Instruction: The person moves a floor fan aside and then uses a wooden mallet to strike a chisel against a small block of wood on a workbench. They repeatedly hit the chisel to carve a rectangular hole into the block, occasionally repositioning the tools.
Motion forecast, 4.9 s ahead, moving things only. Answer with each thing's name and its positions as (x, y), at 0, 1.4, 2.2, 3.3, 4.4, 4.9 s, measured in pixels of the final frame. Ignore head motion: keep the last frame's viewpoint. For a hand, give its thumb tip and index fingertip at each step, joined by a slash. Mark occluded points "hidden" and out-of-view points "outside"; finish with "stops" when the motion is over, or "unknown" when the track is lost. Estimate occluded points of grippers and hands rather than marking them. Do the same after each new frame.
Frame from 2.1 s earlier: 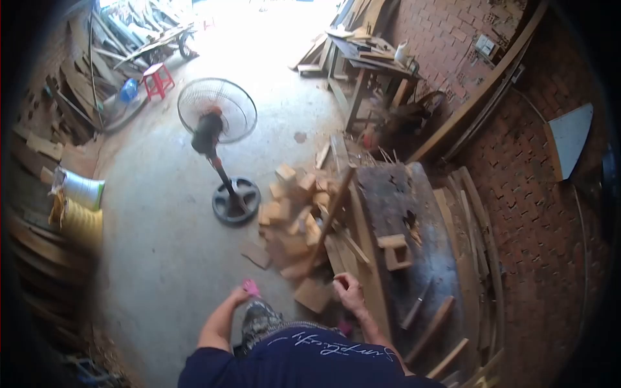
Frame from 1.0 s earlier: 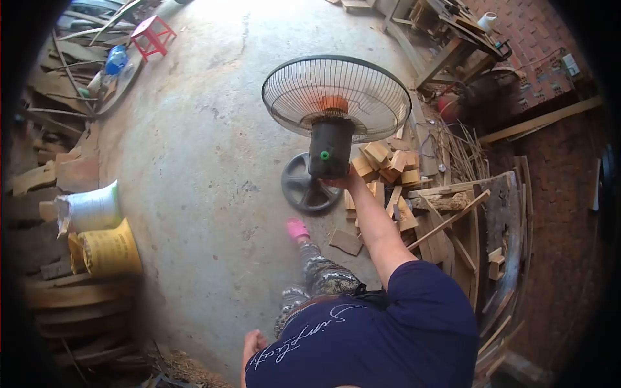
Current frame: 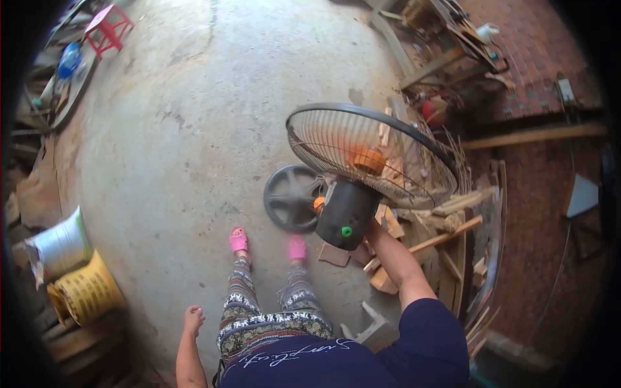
black and orange pedestal fan: hidden hidden (318, 229) (363, 207) (353, 199) (353, 199)
left hand: (200, 309)/(199, 307) (170, 312)/(170, 311) (126, 189)/(127, 190) (152, 245)/(153, 245) (185, 297)/(185, 296) (257, 253)/(256, 244)

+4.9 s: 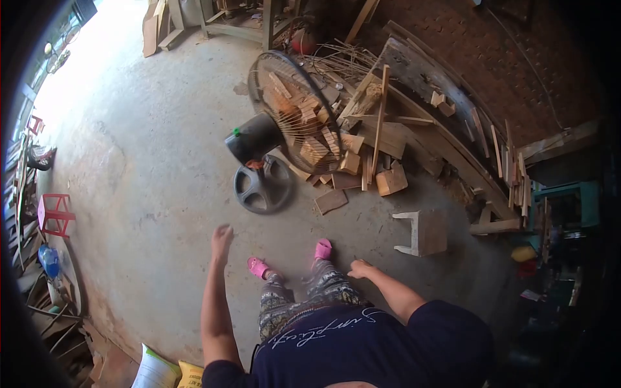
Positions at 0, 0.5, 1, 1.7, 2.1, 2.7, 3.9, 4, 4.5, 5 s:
black and orange pedestal fan: (262, 141) (262, 141) (262, 142) (258, 166) (272, 163) stops
wooden mallet: (496, 150) (496, 150) (496, 150) (496, 150) (496, 150) (496, 150) (512, 138) (487, 128) (512, 134) (491, 127)
wooden-handled chisel: (470, 131) (470, 131) (470, 131) (470, 131) (470, 131) (470, 131) (474, 111) stops
left hand: (231, 230)/(229, 227) (290, 184)/(289, 186) (259, 158)/(247, 165) (238, 185)/(226, 187) (328, 242)/(321, 238) (455, 140)/(455, 138) (481, 115)/(480, 109) (480, 116)/(479, 110) stops
right hand: (347, 275)/(353, 272) (410, 254)/(410, 257) (417, 249)/(417, 250) (409, 234)/(409, 235) (423, 204)/(422, 204) (483, 142)/(488, 141) (500, 131)/(499, 130) (491, 135)/(491, 134) (501, 136)/(501, 135) (491, 137)/(491, 135)

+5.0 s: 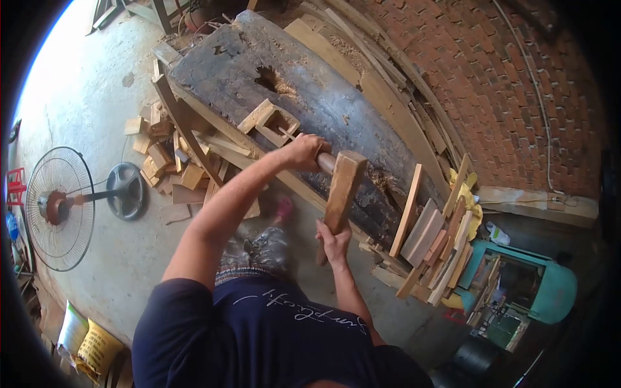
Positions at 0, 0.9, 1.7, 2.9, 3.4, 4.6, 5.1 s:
wooden mallet: (340, 199) (350, 178) (370, 210) (344, 197) (365, 192) (360, 186) (365, 190)
wooden-handled chisel: (312, 153) (316, 138) (312, 149) (308, 153) (313, 151) (271, 117) (314, 143)
left hand: (319, 171)/(323, 161) (331, 150)/(330, 138) (319, 161)/(323, 153) (313, 164)/(319, 155) (313, 162)/(322, 151) (298, 118)/(288, 114) (336, 139)/(329, 138)
right hand: (326, 223)/(332, 217) (341, 196)/(349, 188) (339, 217)/(339, 218) (331, 211)/(332, 214) (340, 210)/(348, 202) (358, 197)/(364, 189) (363, 200)/(369, 194)

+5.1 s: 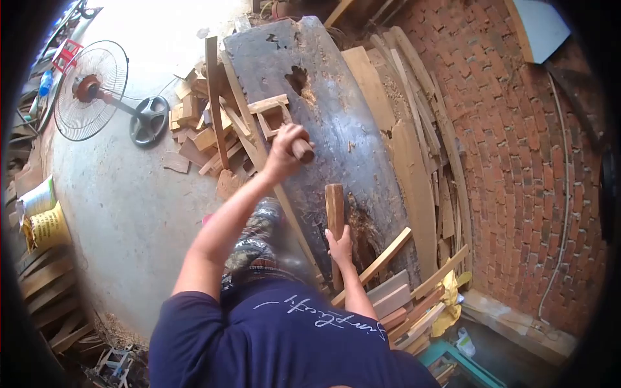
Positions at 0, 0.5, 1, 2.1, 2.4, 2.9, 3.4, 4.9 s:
wooden mallet: (336, 223) (355, 172) (342, 148) (362, 155) (343, 153) (356, 160) (369, 176) (354, 158)
wooden-handled chisel: (294, 142) (296, 127) (261, 82) (292, 111) (293, 116) (295, 122) (302, 132) (302, 121)
left hand: (313, 144)/(306, 139) (311, 130)/(305, 122) (283, 81)/(276, 80) (312, 114)/(303, 107) (310, 117)/(302, 111) (312, 119)/(302, 114) (314, 135)/(312, 127) (311, 126)/(311, 117)
right hand: (328, 230)/(338, 228) (337, 191)/(349, 184) (322, 160)/(332, 159) (340, 174)/(354, 169) (326, 169)/(340, 165) (336, 180)/(349, 175) (331, 198)/(343, 186) (331, 179)/(341, 171)

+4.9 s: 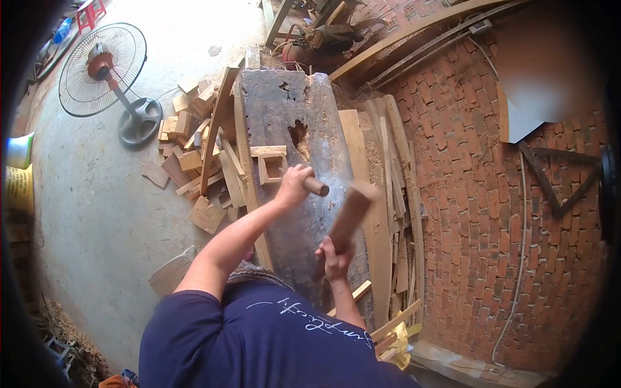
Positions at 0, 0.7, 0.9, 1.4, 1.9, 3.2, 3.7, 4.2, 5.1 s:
wooden mallet: (346, 223) (366, 211) (349, 210) (330, 198) (346, 218) (327, 211) (339, 212) (341, 224) (315, 245)
wooden-handled chisel: (304, 179) (303, 176) (296, 157) (290, 164) (292, 183) (291, 181) (296, 182) (288, 175) (293, 181)
left hand: (310, 185)/(312, 179) (312, 183)/(312, 174) (311, 165)/(307, 154) (304, 178)/(303, 167) (305, 189)/(304, 178) (297, 190)/(301, 176) (299, 189)/(304, 177) (298, 181)/(295, 171) (299, 189)/(300, 180)
right hand: (326, 237)/(333, 231) (334, 229)/(341, 223) (337, 224)/(340, 221) (319, 220)/(330, 213) (329, 235)/(337, 230) (319, 232)/(330, 222) (322, 231)/(334, 224) (322, 239)/(331, 237) (303, 264)/(320, 251)

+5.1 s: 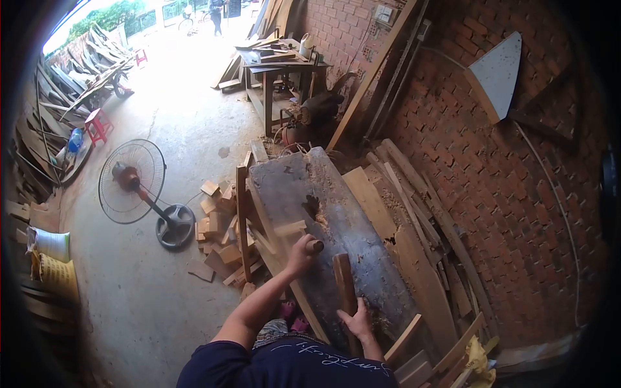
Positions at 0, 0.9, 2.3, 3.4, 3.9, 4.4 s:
wooden mallet: (345, 293) (348, 314) (339, 301) (346, 293) (343, 294) (338, 296)
wooden-handled chisel: (310, 245) (317, 244) (303, 249) (309, 256) (314, 254) (311, 261)
left hand: (317, 250)/(316, 243) (323, 248)/(320, 243) (314, 254)/(312, 249) (316, 265)/(317, 252) (320, 263)/(319, 251) (319, 271)/(319, 259)
right hand: (339, 311)/(352, 298) (342, 329)/(356, 321) (324, 312)/(330, 317) (333, 308)/(338, 313) (329, 310)/(336, 312) (333, 317)/(339, 315)

